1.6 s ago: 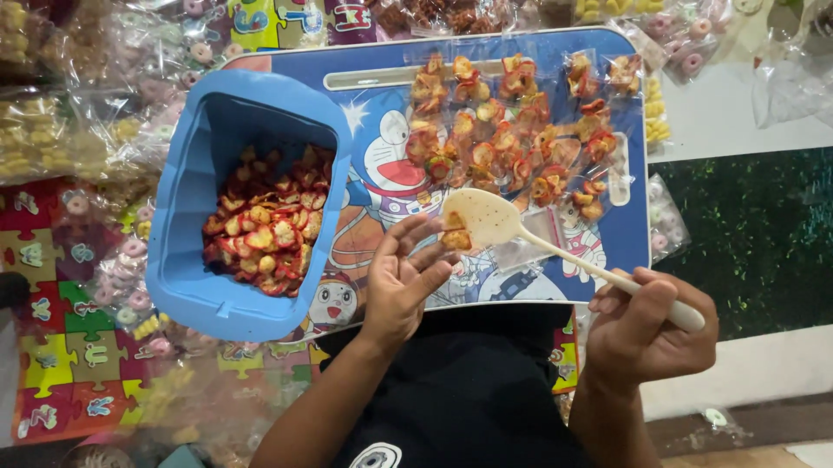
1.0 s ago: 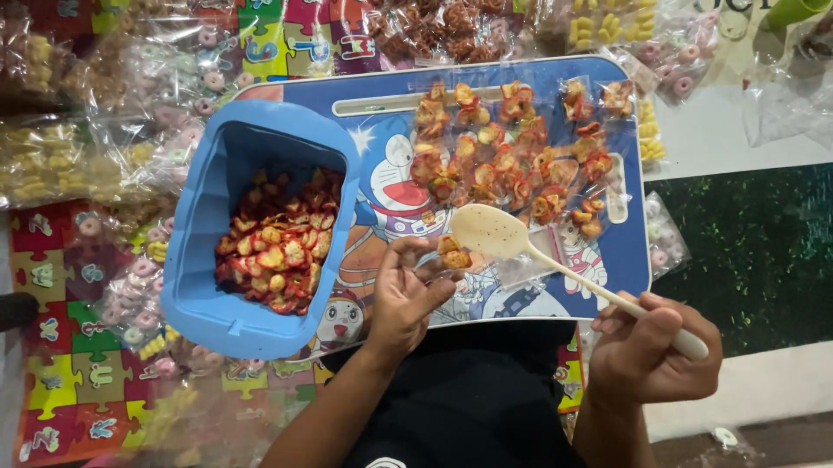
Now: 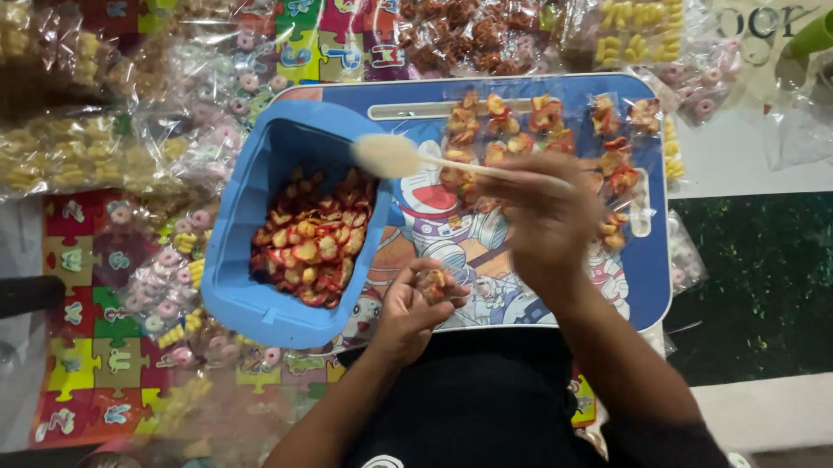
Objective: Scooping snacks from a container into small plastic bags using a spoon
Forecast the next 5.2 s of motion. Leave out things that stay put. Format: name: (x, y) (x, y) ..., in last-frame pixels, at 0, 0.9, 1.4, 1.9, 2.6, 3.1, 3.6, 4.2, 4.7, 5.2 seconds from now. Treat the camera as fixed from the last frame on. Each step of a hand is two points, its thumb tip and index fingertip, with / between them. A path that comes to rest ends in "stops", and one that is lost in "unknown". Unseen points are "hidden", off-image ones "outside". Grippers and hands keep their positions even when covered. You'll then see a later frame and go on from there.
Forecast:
cream plastic spoon: (429, 159) (349, 154) (351, 161) (358, 150) (471, 176) (566, 215) (579, 238) (555, 248) (572, 232) (341, 159)
small clear plastic snack bag: (437, 285) (430, 284) (433, 285) (432, 282) (425, 263) (451, 259) (455, 253) (457, 254) (444, 266) (439, 295)
left hand: (451, 310)/(437, 270) (443, 308)/(432, 268) (449, 310)/(437, 271) (449, 306)/(436, 266) (442, 273)/(430, 245) (464, 268)/(460, 237) (475, 269)/(460, 229) (486, 275)/(464, 230) (457, 277)/(449, 244) (455, 305)/(448, 277)
right hand: (513, 177)/(503, 175) (378, 91)/(385, 108) (401, 87)/(401, 100) (418, 81)/(418, 100) (587, 110)/(575, 126) (734, 210)/(709, 226) (756, 301)/(741, 303) (713, 275)/(701, 280) (757, 248)/(750, 251) (365, 136)/(371, 137)

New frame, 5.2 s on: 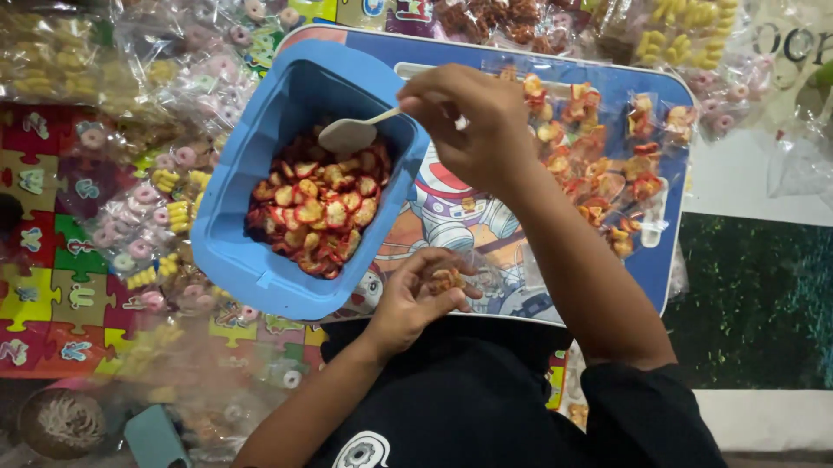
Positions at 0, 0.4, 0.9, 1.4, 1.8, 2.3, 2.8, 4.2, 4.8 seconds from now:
cream plastic spoon: (374, 121) (373, 120) (393, 114) (449, 113) (595, 165) (617, 228) (620, 249) (483, 120) (365, 120)
small clear plastic snack bag: (445, 281) (443, 273) (446, 275) (447, 268) (461, 242) (477, 238) (489, 235) (450, 252) (435, 259)
left hand: (462, 293)/(457, 263) (458, 286)/(454, 255) (459, 289)/(454, 254) (462, 284)/(454, 245) (477, 257)/(464, 215) (490, 252)/(480, 208) (509, 262)/(499, 214) (470, 267)/(461, 229) (455, 276)/(445, 238)
right hand: (406, 99)/(410, 101) (411, 43)/(417, 59) (472, 37)/(468, 54) (564, 43)/(556, 62) (767, 123)/(752, 141) (808, 311)/(776, 306) (819, 331)/(791, 330) (623, 104)/(616, 111) (401, 77)/(408, 91)

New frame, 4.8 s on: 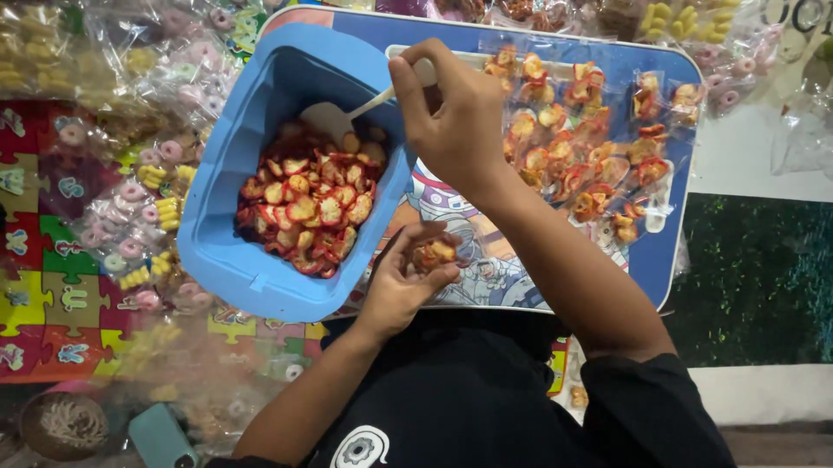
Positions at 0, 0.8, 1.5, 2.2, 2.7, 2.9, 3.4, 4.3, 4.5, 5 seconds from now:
cream plastic spoon: (357, 112) (392, 107) (573, 179) (599, 202) (387, 114) (365, 118) (372, 131) stops
small clear plastic snack bag: (435, 254) (445, 257) (446, 232) (455, 230) (439, 250) (437, 249) (471, 240) (528, 254) stops
left hand: (456, 271)/(445, 232) (465, 276)/(455, 234) (461, 245)/(448, 207) (463, 244)/(449, 201) (450, 272)/(436, 228) (446, 272)/(434, 226) (486, 265)/(460, 211) (512, 253)/(510, 228) (511, 244)/(511, 235) (522, 244)/(519, 225)
right hand: (393, 65)/(401, 80) (491, 39)/(483, 57) (730, 158)/(703, 177) (784, 243)/(747, 248) (508, 88)/(474, 92) (444, 102)/(432, 87) (510, 248)/(509, 236) (567, 254)/(562, 254) (570, 254)/(562, 253) (552, 248)/(546, 244)

